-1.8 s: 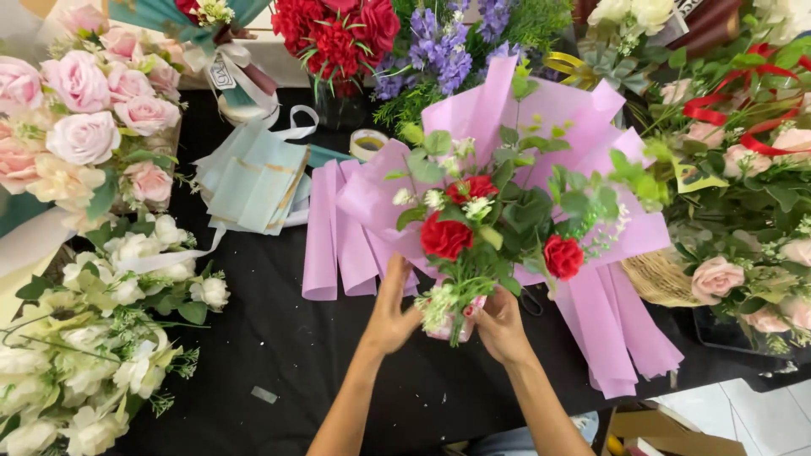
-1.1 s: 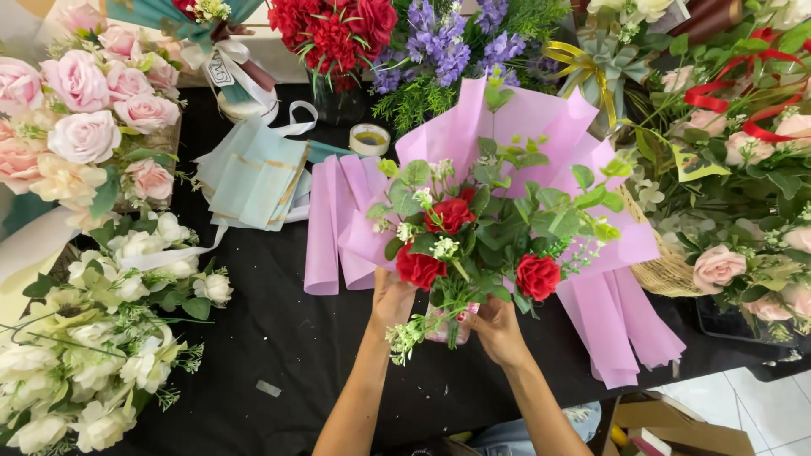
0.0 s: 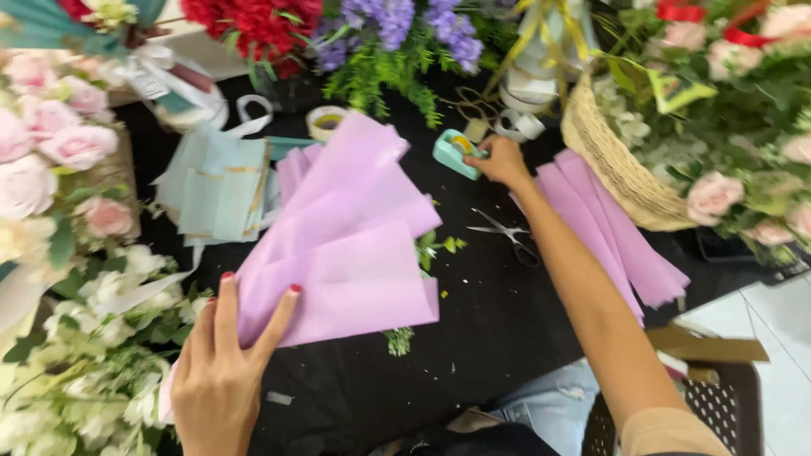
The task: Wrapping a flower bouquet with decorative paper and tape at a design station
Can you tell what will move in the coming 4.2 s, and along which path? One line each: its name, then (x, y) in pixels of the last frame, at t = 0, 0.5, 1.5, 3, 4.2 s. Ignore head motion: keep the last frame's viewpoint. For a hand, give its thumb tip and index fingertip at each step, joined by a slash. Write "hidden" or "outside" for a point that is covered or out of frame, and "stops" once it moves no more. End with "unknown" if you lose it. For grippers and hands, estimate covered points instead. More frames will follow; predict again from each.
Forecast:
red rose bouquet in pink wrapping paper: (336, 260) (323, 275) (328, 281) (293, 284) (279, 278)
left hand: (232, 320)/(292, 287) (225, 326)/(287, 305) (226, 334)/(295, 310) (211, 339)/(280, 300) (194, 348)/(255, 309)
right hand: (463, 160)/(477, 151) (468, 152)/(472, 151) (477, 172)/(482, 171) (438, 243)/(389, 161) (422, 228)/(410, 190)

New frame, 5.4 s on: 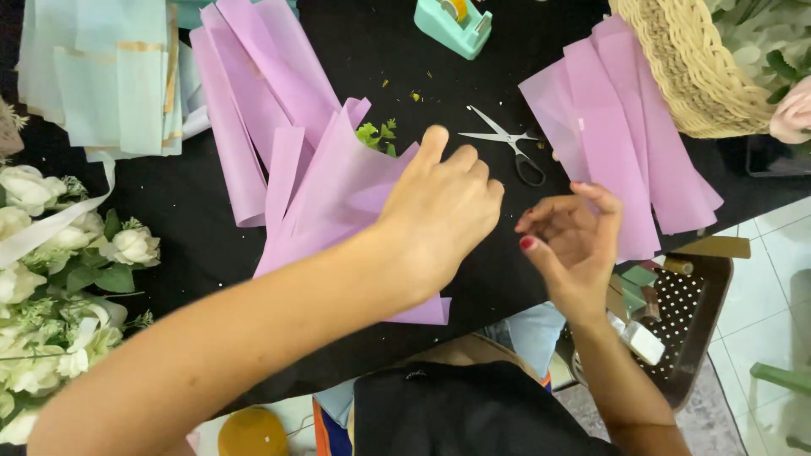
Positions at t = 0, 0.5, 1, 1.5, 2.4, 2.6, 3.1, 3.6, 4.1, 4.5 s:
red rose bouquet in pink wrapping paper: (336, 209) (358, 177) (348, 172) (346, 171) (347, 171) (345, 168) stops
left hand: (444, 235)/(469, 206) (486, 232)/(455, 197) (469, 237)/(448, 196) (434, 226)/(451, 194) (433, 230)/(450, 193) (426, 227)/(450, 191) (423, 218)/(443, 181) (432, 222)/(442, 183) (436, 215)/(440, 182) (432, 228)/(442, 193)
right hand: (523, 237)/(574, 189) (441, 255)/(543, 205) (431, 235)/(542, 190) (468, 229)/(566, 194) (438, 237)/(496, 181) (430, 231)/(492, 170) (447, 239)/(525, 166) (436, 242)/(448, 224) (431, 230)/(438, 224) (441, 224)/(510, 205)

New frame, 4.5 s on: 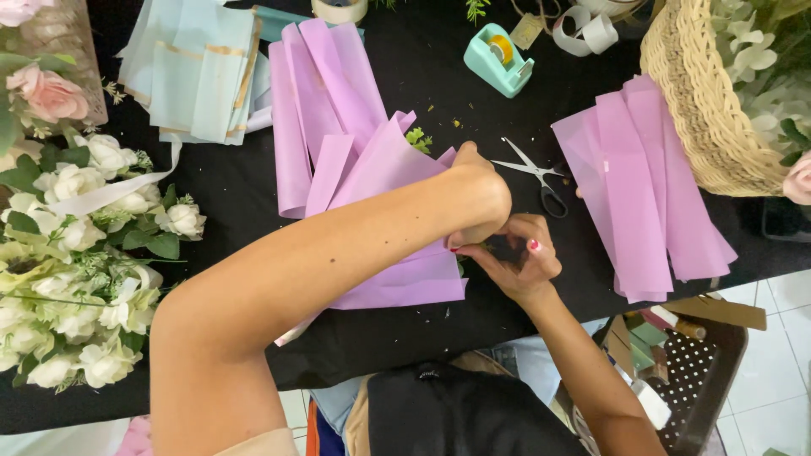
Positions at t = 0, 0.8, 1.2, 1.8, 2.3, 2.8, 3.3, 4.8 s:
red rose bouquet in pink wrapping paper: (387, 177) (383, 179) (356, 225) (371, 239) (345, 158) (451, 136) (415, 158) (407, 164)
left hand: (456, 245)/(468, 217) (446, 241)/(476, 210) (472, 217)/(506, 178) (305, 319)/(288, 296) (352, 302)/(342, 251) (419, 277)/(421, 242) (375, 240)/(394, 214) (393, 304)/(351, 235)
right hand: (464, 243)/(532, 231) (461, 255)/(514, 177) (487, 280)/(576, 177) (522, 228)/(550, 198) (507, 238)/(521, 209) (481, 281)/(492, 240) (428, 274)/(430, 240) (426, 286)/(430, 247)

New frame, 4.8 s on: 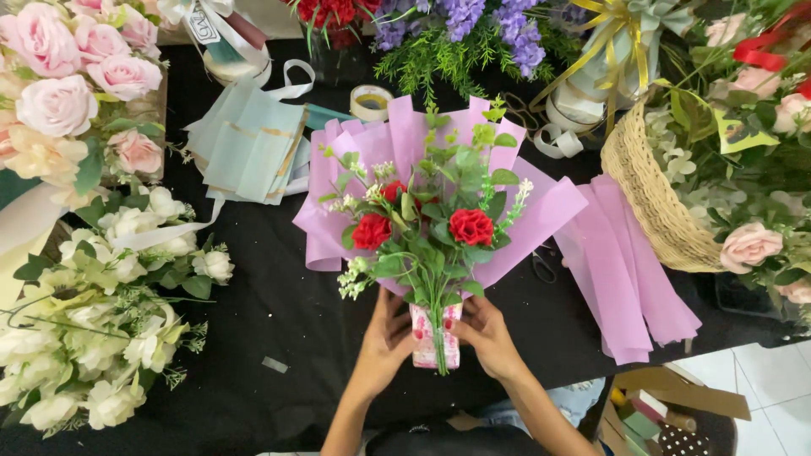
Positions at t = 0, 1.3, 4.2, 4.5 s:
red rose bouquet in pink wrapping paper: (433, 222) (431, 228) (403, 231) (406, 229)
left hand: (423, 334)/(385, 276) (424, 336)/(409, 302) unknown
right hand: (447, 325)/(449, 293) (525, 255)/(516, 252) (447, 160)/(421, 151) (431, 154)/(428, 156)

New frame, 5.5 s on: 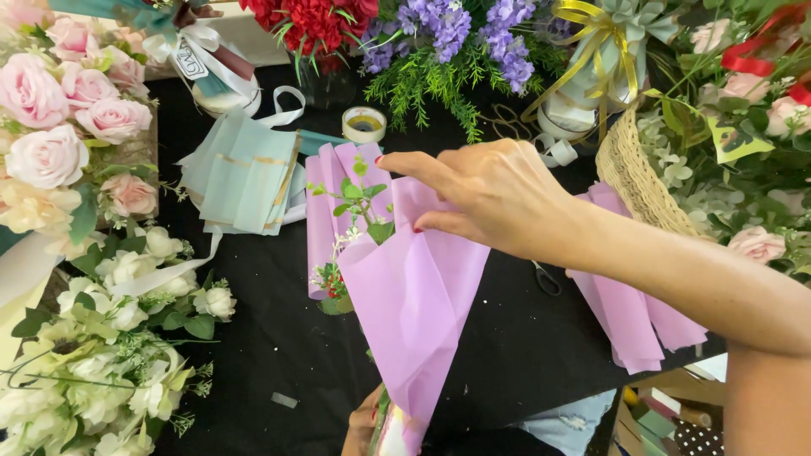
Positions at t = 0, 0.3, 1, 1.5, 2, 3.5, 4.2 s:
red rose bouquet in pink wrapping paper: (408, 291) (412, 290) (428, 291) (389, 201) (451, 191) (574, 194) (590, 173)
folded pink paper sheet: (357, 184) (357, 184) (357, 184) (357, 184) (357, 184) (357, 184) (380, 215)
folded pink paper sheet: hidden hidden hidden hidden hidden (343, 226) (408, 234)
left hand: (380, 415)/(405, 380) (382, 411)/(406, 377) (383, 412)/(403, 377) (396, 326)/(379, 296) (443, 309)/(412, 267) (356, 247)/(352, 240) (411, 246)/(389, 225)
right hand: (417, 228)/(391, 159) (422, 226)/(380, 141) (447, 241)/(361, 146) (475, 274)/(477, 240) (446, 310)/(459, 257) (545, 331)/(556, 291) (527, 324)/(529, 288)

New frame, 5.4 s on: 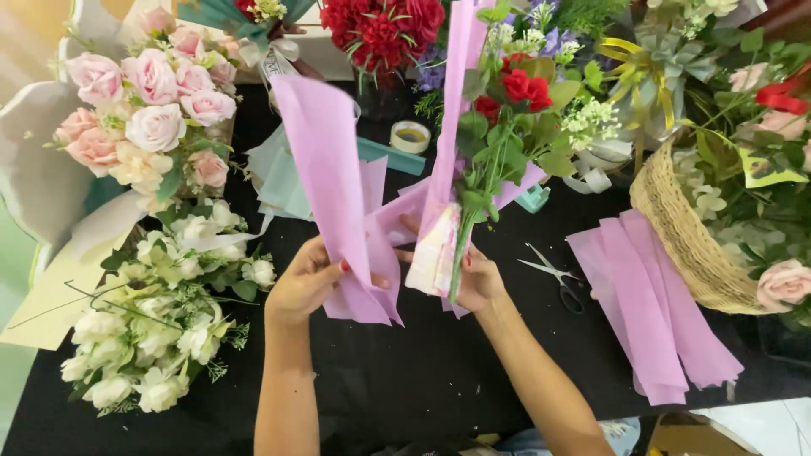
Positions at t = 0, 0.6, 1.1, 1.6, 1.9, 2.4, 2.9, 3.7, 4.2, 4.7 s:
red rose bouquet in pink wrapping paper: (488, 146) (443, 159) (394, 116) (503, 157) (525, 165) (519, 168) (499, 170) (472, 158) (482, 156) (482, 162)
folded pink paper sheet: (332, 190) (231, 218) (136, 260) (340, 181) (406, 197) (404, 201) (391, 192) (396, 186) stops
folded pink paper sheet: (399, 218) (350, 266) (330, 197) (373, 225) (402, 243) (402, 243) (402, 243) (402, 243) (402, 243) hidden
left hand: (350, 263)/(357, 244) (312, 293)/(320, 273) (230, 295)/(205, 279) (402, 240)/(376, 210) (458, 265)/(430, 221) (463, 275)/(446, 245) (471, 271)/(461, 250) (463, 268)/(435, 234) (466, 265)/(430, 227) (428, 247)/(413, 236)
right hand: (463, 267)/(431, 210) (426, 294)/(403, 244) (395, 243)/(390, 205) (469, 284)/(474, 243) (476, 283)/(489, 236) (470, 281)/(488, 253) (472, 283)/(484, 248) (467, 275)/(481, 242) (461, 273)/(462, 256) (457, 272)/(456, 261)

